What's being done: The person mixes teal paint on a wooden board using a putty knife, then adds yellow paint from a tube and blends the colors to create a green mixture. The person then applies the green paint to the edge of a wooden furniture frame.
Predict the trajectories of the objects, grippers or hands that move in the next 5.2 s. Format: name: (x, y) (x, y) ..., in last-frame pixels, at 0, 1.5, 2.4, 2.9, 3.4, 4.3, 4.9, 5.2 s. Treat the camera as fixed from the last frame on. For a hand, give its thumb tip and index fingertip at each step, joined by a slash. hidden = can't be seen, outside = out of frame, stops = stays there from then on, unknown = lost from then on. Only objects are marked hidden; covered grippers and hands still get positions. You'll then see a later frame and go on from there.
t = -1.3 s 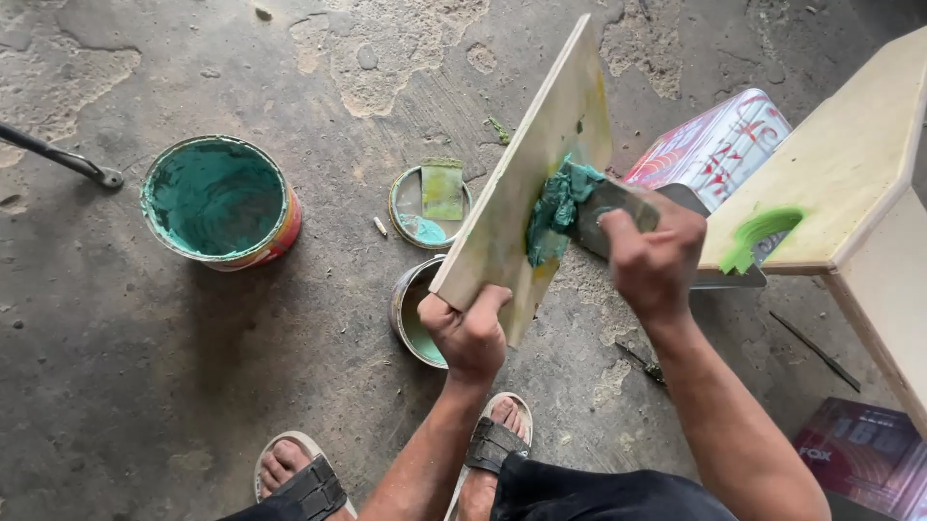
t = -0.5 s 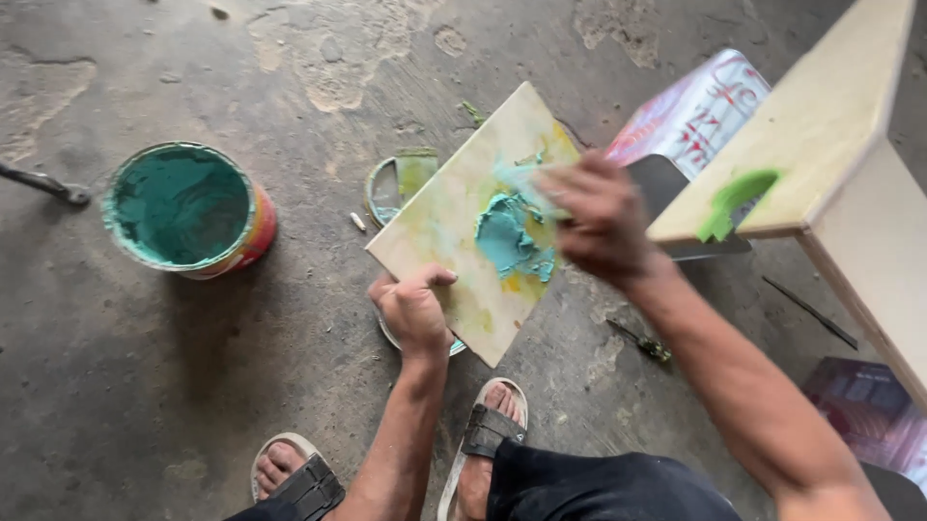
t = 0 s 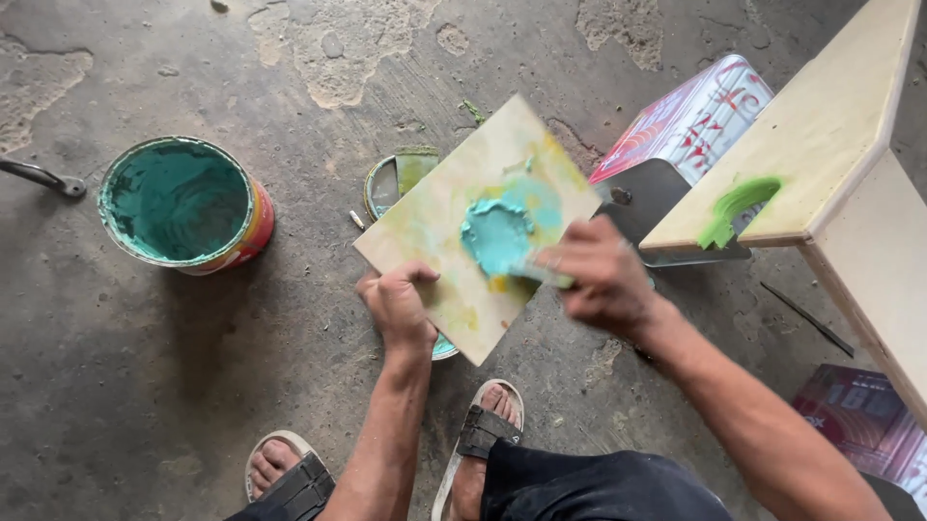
square wooden mixing board: (478, 229) (509, 251) (532, 172) (543, 174) (493, 215) (533, 251) (492, 236) (482, 208)
flat metal putty knife: (542, 271) (541, 238) (561, 264) (654, 213) (582, 254) (536, 239) (556, 236) (603, 205)
left hand: (438, 273)/(401, 269) (459, 287)/(422, 266) (491, 294)/(496, 262) (493, 293)/(501, 267) (464, 274)/(453, 268) (484, 285)/(466, 275) (423, 279)/(390, 270) (415, 264)/(379, 256)
right hand: (569, 272)/(533, 268) (586, 254)/(531, 236) (570, 275)/(570, 261) (629, 221)/(675, 233) (601, 261)/(578, 257) (560, 260)/(542, 232) (594, 264)/(549, 235) (617, 235)/(601, 203)

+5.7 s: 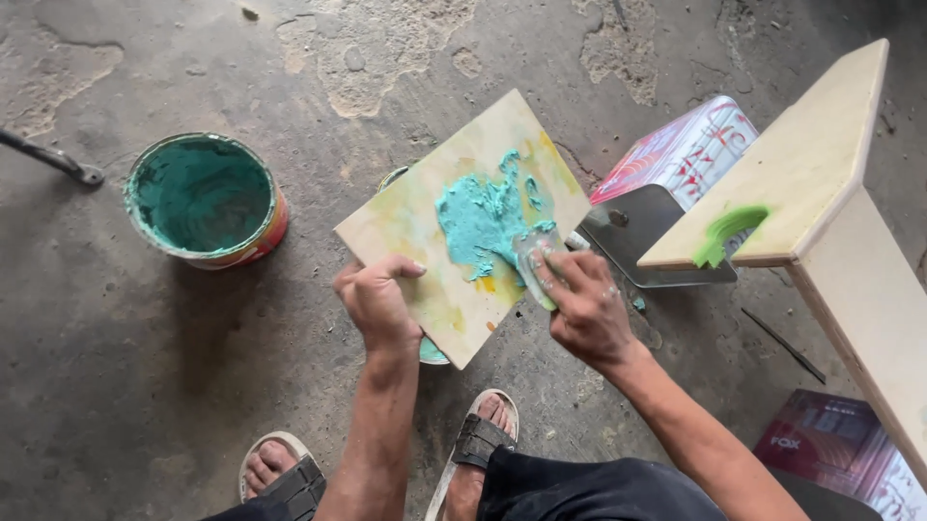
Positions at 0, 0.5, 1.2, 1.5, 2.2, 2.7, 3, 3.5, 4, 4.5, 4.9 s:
square wooden mixing board: (466, 227) (493, 219) (494, 208) (475, 218) (481, 220) (214, 174) (203, 214) (286, 193) (348, 176) (443, 199) (473, 223)
flat metal putty knife: (540, 265) (576, 284) (599, 251) (616, 226) (585, 282) (526, 278) (415, 310) (452, 313) (518, 287) (463, 203) (487, 206)
left hand: (419, 265)/(379, 258) (431, 245)/(410, 230) (453, 277)/(449, 253) (448, 277)/(442, 258) (446, 278)/(434, 252) (243, 237)/(220, 213) (247, 262)/(211, 246) (309, 249)/(279, 236) (367, 236)/(324, 219) (424, 260)/(392, 249) (439, 273)/(432, 259)
right hand: (562, 286)/(533, 261) (592, 315)/(565, 285) (609, 274)/(583, 255) (635, 236)/(613, 222) (615, 315)/(568, 289) (536, 291)/(525, 280) (436, 309)/(408, 299) (480, 325)/(450, 311) (528, 295)/(525, 278) (487, 217)/(446, 210) (535, 214)/(477, 208)

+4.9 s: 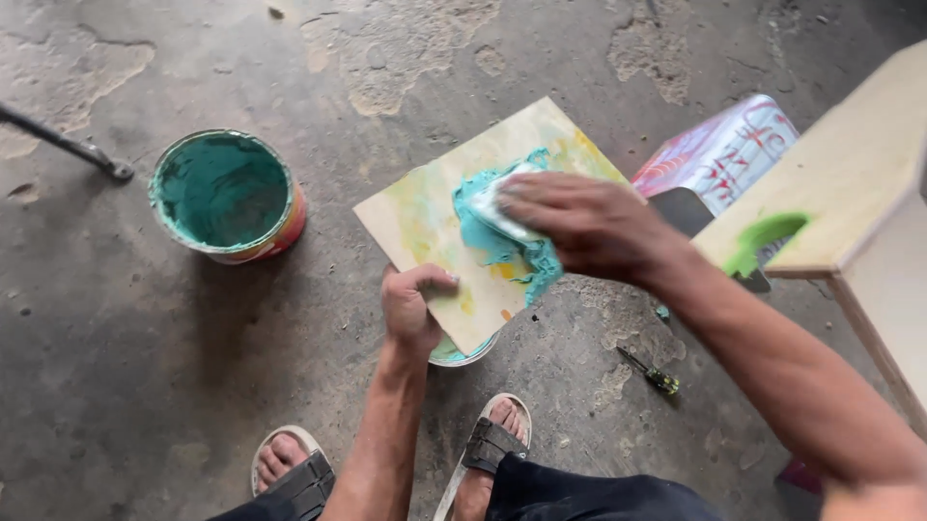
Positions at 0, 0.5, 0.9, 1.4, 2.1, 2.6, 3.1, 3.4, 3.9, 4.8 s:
square wooden mixing board: (490, 221) (512, 236) (514, 229) (536, 170) (572, 201) (559, 250) (547, 259) (558, 264) (562, 284) (552, 263)
flat metal putty knife: (504, 204) (497, 226) (593, 206) (609, 271) (654, 218) (595, 240) (567, 299) (578, 270) (585, 317) (582, 286)
left hand: (453, 272)/(446, 258) (465, 285)/(461, 254) (491, 317)/(482, 297) (512, 303)/(505, 305) (527, 324)/(519, 336) (544, 326)/(536, 328) (537, 316)/(528, 310) (541, 320)/(528, 314) (535, 316)/(523, 310) (522, 328)/(515, 336)
right hand: (554, 214)/(493, 206) (540, 224)/(481, 237) (644, 219)/(605, 207) (620, 281)/(612, 278) (652, 218)/(658, 222) (605, 248)/(595, 240) (581, 321)/(558, 298) (596, 290)/(571, 264) (629, 337)/(578, 315) (597, 292)/(566, 285)

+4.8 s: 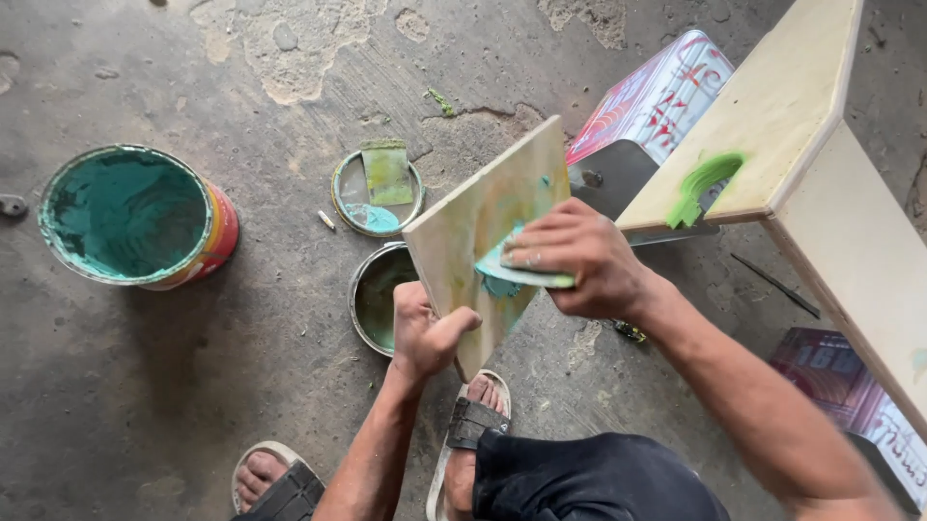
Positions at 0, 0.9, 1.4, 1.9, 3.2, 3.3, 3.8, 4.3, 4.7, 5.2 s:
square wooden mixing board: (490, 243) (513, 216) (520, 217) (553, 222) (545, 185) (565, 188) (554, 195) (527, 197) (511, 210) (500, 220)
flat metal putty knife: (519, 265) (642, 236) (700, 348) (332, 510) (621, 287) (633, 280) (676, 243) (696, 235) (775, 257) (838, 259)
left hand: (469, 314)/(463, 324) (481, 335)/(465, 358) (491, 317)/(481, 333) (506, 328)/(493, 342) (510, 316)/(516, 286) (516, 315)/(519, 269) (507, 306)/(509, 266) (490, 328)/(508, 304) (491, 330)/(487, 348) (475, 314)/(458, 332)
right hand: (536, 267)/(501, 267) (603, 236)/(580, 224) (607, 295)/(570, 276) (587, 275)/(545, 274) (578, 303)/(581, 275) (573, 289)/(593, 280) (572, 244)/(591, 233) (586, 256)/(574, 242) (573, 282)/(553, 279) (674, 314)/(674, 284)

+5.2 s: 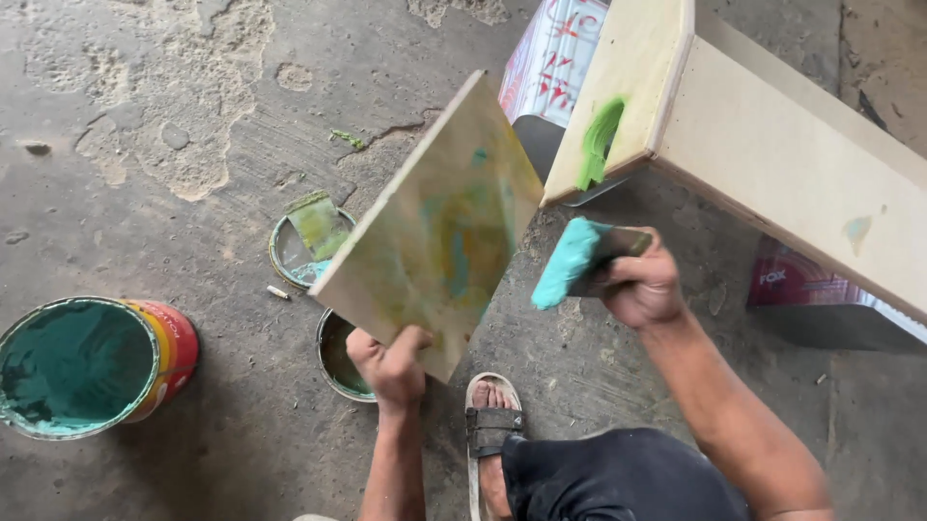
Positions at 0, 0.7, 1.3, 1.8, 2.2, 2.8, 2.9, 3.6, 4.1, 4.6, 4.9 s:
square wooden mixing board: (435, 232) (533, 378) (557, 377) (534, 369) (512, 370) (521, 362) (510, 368) stops
flat metal putty knife: (601, 258) (582, 342) (608, 386) (621, 374) (611, 365) (562, 366) (563, 366) stops
white tube with yellow and orange band: (483, 191) (483, 191) (483, 191) (483, 191) (483, 191) (483, 191) (483, 191) (467, 188) (551, 318) (613, 420) (717, 466)
small white tube cap: (503, 193) (503, 193) (503, 193) (503, 193) (503, 193) (503, 193) (503, 193) (516, 277) (527, 349) (573, 433) (611, 471)
left hand: (423, 341)/(411, 365) (489, 411)/(486, 405) (539, 399)/(535, 391) (521, 398)/(517, 391) (490, 401)/(487, 386) (496, 375)/(487, 330) (438, 310)/(429, 276) (342, 233)/(336, 216) (533, 365)/(495, 336) (594, 435)/(566, 436) (608, 448)/(610, 489)
right hand: (607, 275)/(594, 249) (595, 380)/(576, 343) (619, 414)/(600, 379) (634, 397)/(615, 368) (615, 385)/(618, 386) (572, 369)/(581, 347) (580, 365)/(585, 348) (478, 212)/(476, 176) (547, 321)/(552, 326) (615, 425)/(598, 400) (700, 483)/(701, 470)

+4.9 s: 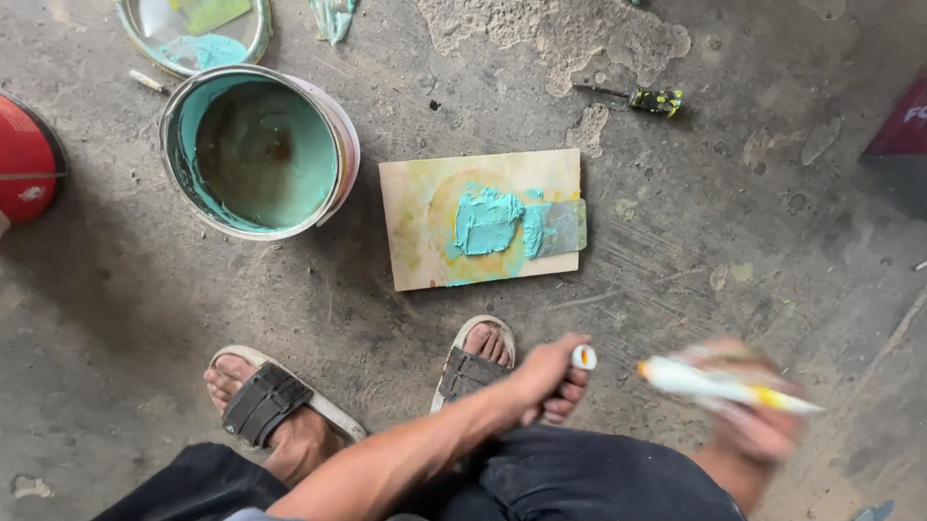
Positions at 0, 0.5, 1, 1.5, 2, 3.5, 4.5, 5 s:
white tube with yellow and orange band: (724, 388) (506, 225) (467, 223) (464, 239) (468, 254) (627, 349) (622, 321) (613, 312)
small white tube cap: (584, 357) (558, 380) (551, 375) (549, 375) (551, 369) (560, 340) (565, 306) (552, 306)
left hand: (586, 332)/(578, 377) (564, 386)/(539, 376) (562, 383)/(536, 373) (559, 383)/(537, 370) (554, 381)/(543, 366) (560, 344)/(567, 327) (570, 347)/(580, 276) (571, 336)/(553, 301)
right hand: (694, 396)/(700, 383) (489, 226)/(524, 214) (459, 222)/(465, 213) (458, 237)/(463, 225) (459, 252)/(466, 242) (613, 339)/(606, 324) (603, 305)/(587, 304) (608, 295)/(579, 287)

